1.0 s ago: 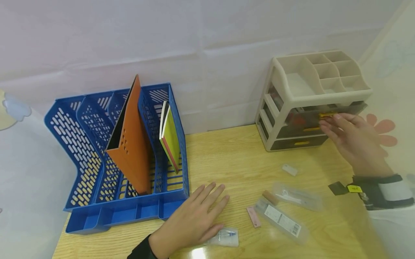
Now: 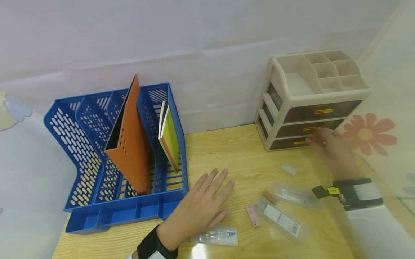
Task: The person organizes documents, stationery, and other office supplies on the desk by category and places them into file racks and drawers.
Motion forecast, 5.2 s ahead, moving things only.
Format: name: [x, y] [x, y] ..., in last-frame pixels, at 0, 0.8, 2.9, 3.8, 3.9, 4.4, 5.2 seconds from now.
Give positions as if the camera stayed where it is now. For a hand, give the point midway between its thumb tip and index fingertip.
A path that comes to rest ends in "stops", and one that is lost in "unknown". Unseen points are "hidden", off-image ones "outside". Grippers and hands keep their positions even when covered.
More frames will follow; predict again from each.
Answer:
translucent gray drawer with yellow handle: [308, 129] hidden [319, 149] stops
small white eraser: [289, 170] [289, 170] [289, 170] [287, 175] [286, 175] [285, 177] [289, 192]
left hand: [237, 198] [246, 190] [248, 187] [257, 187] [257, 188] [252, 190] [245, 194]

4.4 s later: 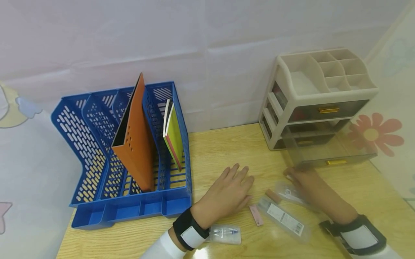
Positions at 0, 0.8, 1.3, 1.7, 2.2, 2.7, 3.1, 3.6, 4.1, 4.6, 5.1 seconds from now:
small white eraser: [289, 177] [293, 191] [307, 166] [309, 142] [300, 144] stops
left hand: [256, 189] [249, 193] [240, 196] [237, 201] [231, 204] [221, 194] [217, 193] [219, 221] [213, 232] [208, 228] [211, 218]
right hand: [293, 177] [299, 194] [311, 167] [312, 143] [303, 145] [304, 143] [303, 149] [267, 180] [253, 188] stops

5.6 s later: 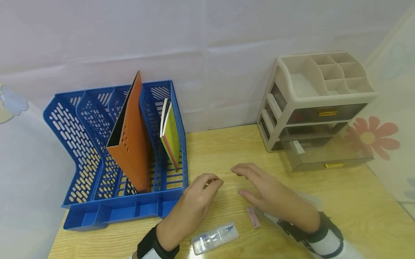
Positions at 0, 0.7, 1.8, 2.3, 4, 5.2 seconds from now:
reddish-brown eraser: hidden [232, 178] [290, 161] [315, 144] hidden [307, 147]
left hand: [224, 188] [241, 179] [221, 186] [223, 201] [229, 206] [228, 204]
right hand: [240, 183] [236, 183] [294, 162] [315, 144] unknown

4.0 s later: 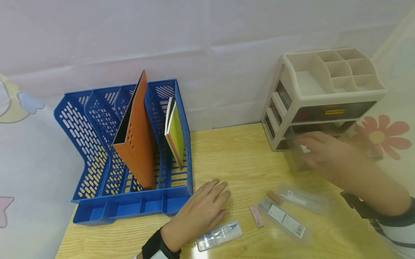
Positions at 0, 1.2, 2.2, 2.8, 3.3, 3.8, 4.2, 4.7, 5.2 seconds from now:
pink eraser: [257, 217] hidden [255, 198] [290, 167] [324, 144] stops
left hand: [232, 204] [232, 202] [238, 206] [236, 207] [236, 206] [247, 207] unknown

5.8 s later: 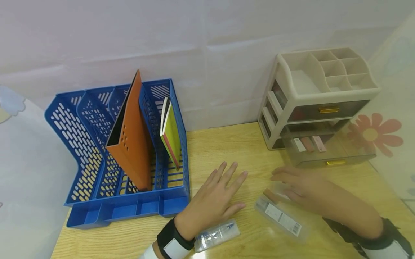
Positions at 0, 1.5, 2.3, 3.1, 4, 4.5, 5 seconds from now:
tan-brown eraser: [270, 196] hidden [285, 177] [324, 151] [329, 139] stops
left hand: [251, 190] [248, 188] [243, 187] [235, 197] unknown
right hand: [284, 186] [271, 196] [289, 181] [331, 156] [333, 137] [329, 136] [347, 140]

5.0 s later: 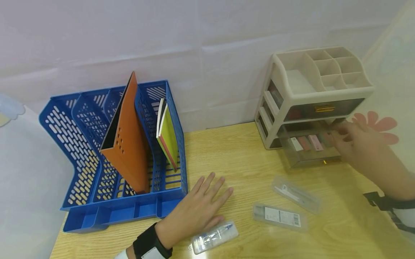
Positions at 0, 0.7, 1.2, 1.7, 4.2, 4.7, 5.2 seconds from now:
translucent gray drawer with yellow handle: [322, 148] [322, 148] [323, 147] [322, 144] [310, 128] stops
translucent gray drawer with yellow handle: hidden hidden hidden hidden [300, 142] [305, 147] [310, 157]
left hand: [233, 206] [245, 199] [248, 198] [245, 209] unknown
right hand: [343, 138] [347, 166] [341, 165] [331, 161] [306, 151] [311, 163] [325, 176]

